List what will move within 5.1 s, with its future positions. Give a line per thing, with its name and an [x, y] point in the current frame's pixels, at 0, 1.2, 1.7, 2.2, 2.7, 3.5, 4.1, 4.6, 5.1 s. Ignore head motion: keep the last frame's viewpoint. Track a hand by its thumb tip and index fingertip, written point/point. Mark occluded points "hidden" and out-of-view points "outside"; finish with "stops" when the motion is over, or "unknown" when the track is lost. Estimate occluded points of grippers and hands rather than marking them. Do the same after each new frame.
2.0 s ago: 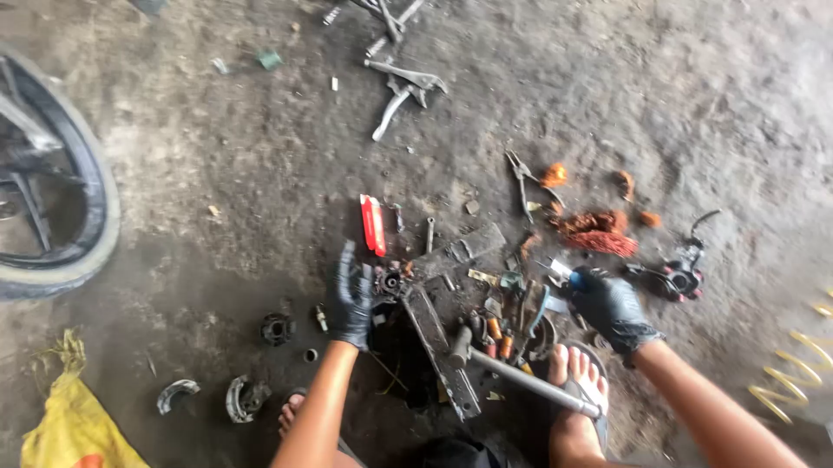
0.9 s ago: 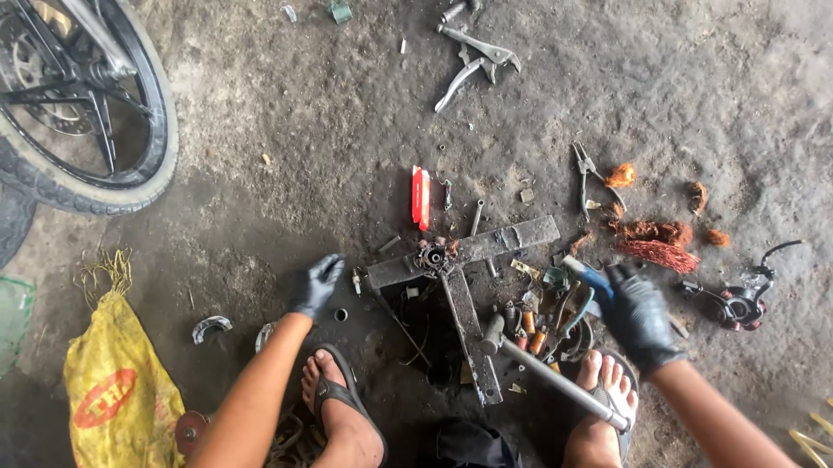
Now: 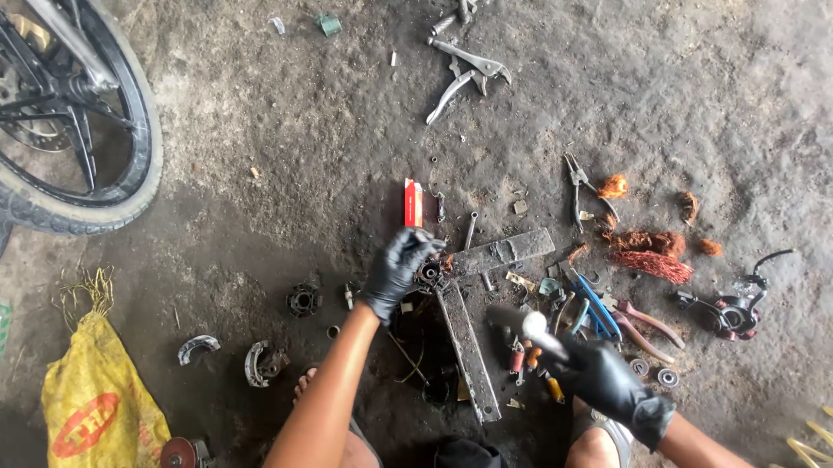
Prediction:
steel hammer with metal handle: [557, 348] [553, 326] [558, 329] [556, 330] [554, 331] [554, 327] [553, 328] [550, 326] [518, 307]
left hand: [430, 247]/[433, 245] [420, 245]/[428, 244] [439, 299]/[431, 246] [420, 260]/[425, 253] [426, 261]/[441, 258] [436, 253]/[439, 241] [442, 263]/[442, 252] stops
right hand: [554, 370]/[550, 354] [547, 346]/[544, 339] [549, 345]/[552, 343] [550, 348]/[554, 352] [546, 352]/[554, 353] [547, 349]/[551, 348] [547, 350]/[552, 347] [544, 349]/[546, 340] [512, 325]/[514, 324]

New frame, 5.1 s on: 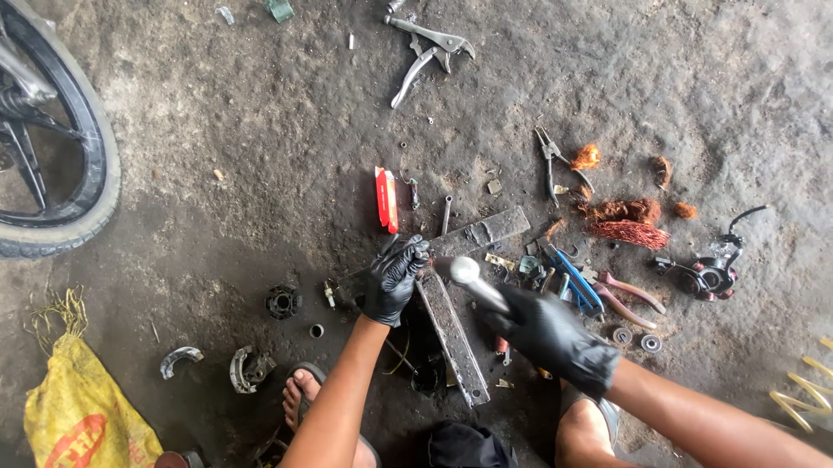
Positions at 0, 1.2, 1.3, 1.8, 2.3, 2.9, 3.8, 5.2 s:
steel hammer with metal handle: [492, 296] [450, 261] [445, 258] [438, 245] [445, 236] [445, 251] [438, 236] [443, 229]
right hand: [489, 314]/[492, 312] [456, 285]/[452, 278] [449, 276]/[453, 274] [434, 270]/[443, 261] [439, 260]/[451, 250] [448, 270]/[457, 266] [442, 264]/[455, 260] [444, 257]/[455, 249]

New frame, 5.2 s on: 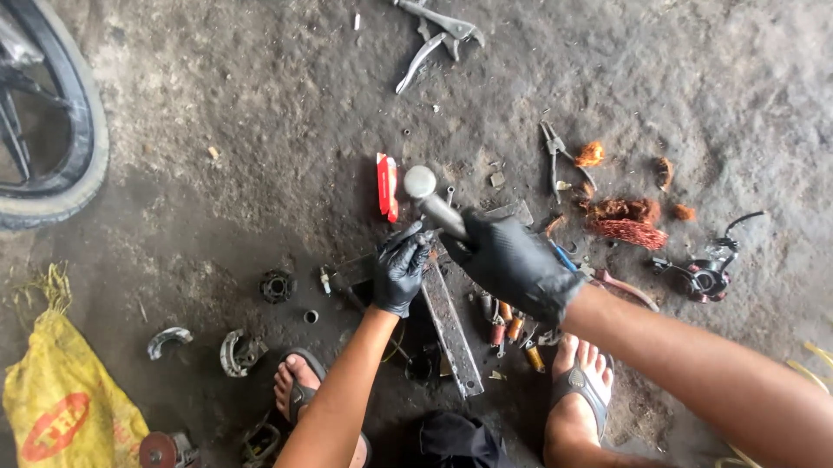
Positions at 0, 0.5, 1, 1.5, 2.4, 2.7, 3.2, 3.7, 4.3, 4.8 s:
steel hammer with metal handle: [448, 218] [452, 251] [471, 245] [469, 252] [468, 248] [466, 252] [467, 265] [464, 256] [618, 290] [673, 323]
left hand: [425, 244]/[426, 235] [423, 246]/[420, 239] [414, 242]/[414, 232] [423, 245]/[419, 235] [426, 245]/[424, 236] [424, 246]/[422, 240] [413, 244]/[412, 237] [416, 245]/[411, 234] [401, 246]/[386, 213] [420, 271]/[408, 232]
right hand: [448, 247]/[458, 240] [453, 266]/[459, 263] [469, 266]/[474, 269] [468, 275]/[469, 277] [466, 274]/[469, 269] [466, 274]/[469, 270] [466, 288]/[475, 296] [464, 281]/[469, 282] [608, 306]/[617, 291] [603, 298]/[613, 279]

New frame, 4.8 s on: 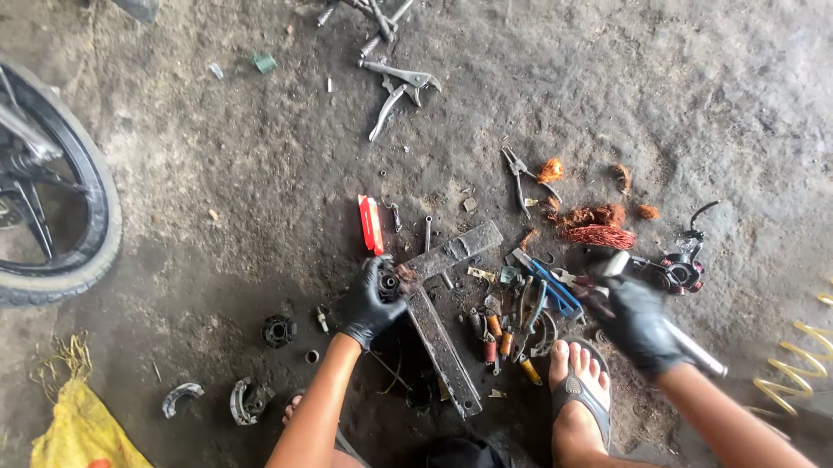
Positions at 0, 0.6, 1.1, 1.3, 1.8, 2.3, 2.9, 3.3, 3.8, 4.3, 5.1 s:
steel hammer with metal handle: [644, 312] [677, 331] stops
round stator with copper windings: [392, 282] [413, 326] [409, 376] [406, 376] [400, 377] [405, 384] [415, 391] [366, 354] [388, 380] [391, 388] [378, 351]
small tuft of copper wire: hidden hidden hidden hidden hidden hidden hidden [456, 377] [453, 343] [443, 352] hidden
left hand: [406, 292]/[390, 257] [433, 341]/[413, 291] [435, 397]/[407, 339] [432, 402]/[404, 339] [420, 406]/[415, 353] [406, 418]/[409, 348] [429, 427]/[403, 358] [371, 362]/[358, 329] [387, 382]/[389, 362] [372, 386]/[397, 369] [374, 355]/[385, 329]
right hand: [585, 298]/[593, 278] [443, 329]/[435, 302] [434, 368]/[420, 352] [432, 364]/[418, 350] [432, 371]/[420, 353] [440, 380]/[428, 362] [444, 383]/[434, 376] [463, 383]/[449, 369] [454, 346]/[440, 342] [448, 351]/[429, 346] [588, 223]/[566, 226]

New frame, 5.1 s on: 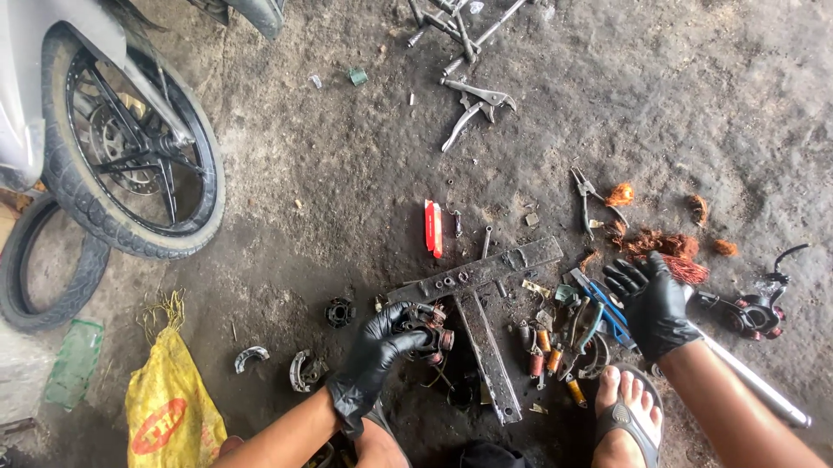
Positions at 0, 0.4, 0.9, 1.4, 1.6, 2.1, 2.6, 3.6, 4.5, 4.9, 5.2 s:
round stator with copper windings: [424, 333] [437, 332] [447, 336] [447, 336] [450, 329] [454, 333] [432, 322] [455, 354] [417, 322] [365, 252] [375, 252]
left hand: [421, 336]/[433, 316] [429, 338]/[441, 315] [453, 356]/[455, 318] [451, 340]/[449, 318] [451, 323]/[452, 309] [463, 334]/[466, 320] [439, 325]/[442, 307] [459, 357]/[462, 340] [421, 321]/[429, 308] [377, 252]/[374, 243] [384, 257]/[380, 244]
right hand: [653, 256]/[631, 259] [528, 320]/[518, 305] [476, 341]/[473, 330] [475, 341]/[478, 342] [476, 340]/[471, 342] [484, 329]/[483, 332] [492, 353]/[485, 346] [481, 356]/[473, 348] [560, 301]/[556, 289] [608, 271]/[609, 266] [581, 265]/[587, 270]

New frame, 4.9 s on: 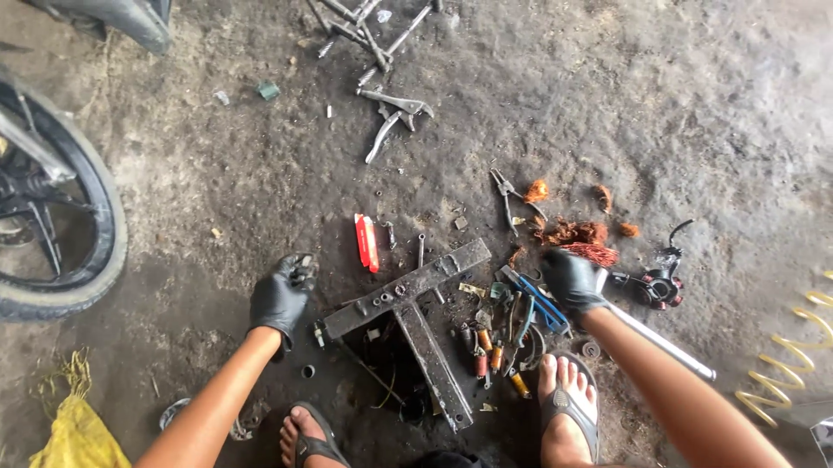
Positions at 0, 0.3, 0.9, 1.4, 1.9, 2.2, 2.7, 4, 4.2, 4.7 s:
round stator with copper windings: [298, 273] [310, 270] [325, 281] [363, 310] [363, 310] [363, 310] [363, 310] hidden hidden hidden
clump of copper wire: [560, 234] [560, 234] [573, 220] [472, 308] [466, 347] [463, 349] [453, 339] [488, 346] [493, 348] [551, 275]
left hand: [313, 271]/[308, 260] [321, 274]/[315, 260] [321, 284]/[328, 273] [442, 310]/[450, 295] [436, 339]/[452, 324] [435, 344]/[445, 331] [427, 338]/[431, 325] [449, 345]/[449, 318] [453, 350]/[453, 329] [463, 342]/[442, 283]
right hand: [542, 259]/[542, 254] [518, 257]/[524, 260] [537, 234]/[554, 227] [474, 319]/[477, 296] [470, 339]/[454, 331] [465, 342]/[460, 342] [454, 336]/[456, 331] [471, 340]/[462, 335] [469, 345]/[470, 349] [537, 286]/[532, 280]

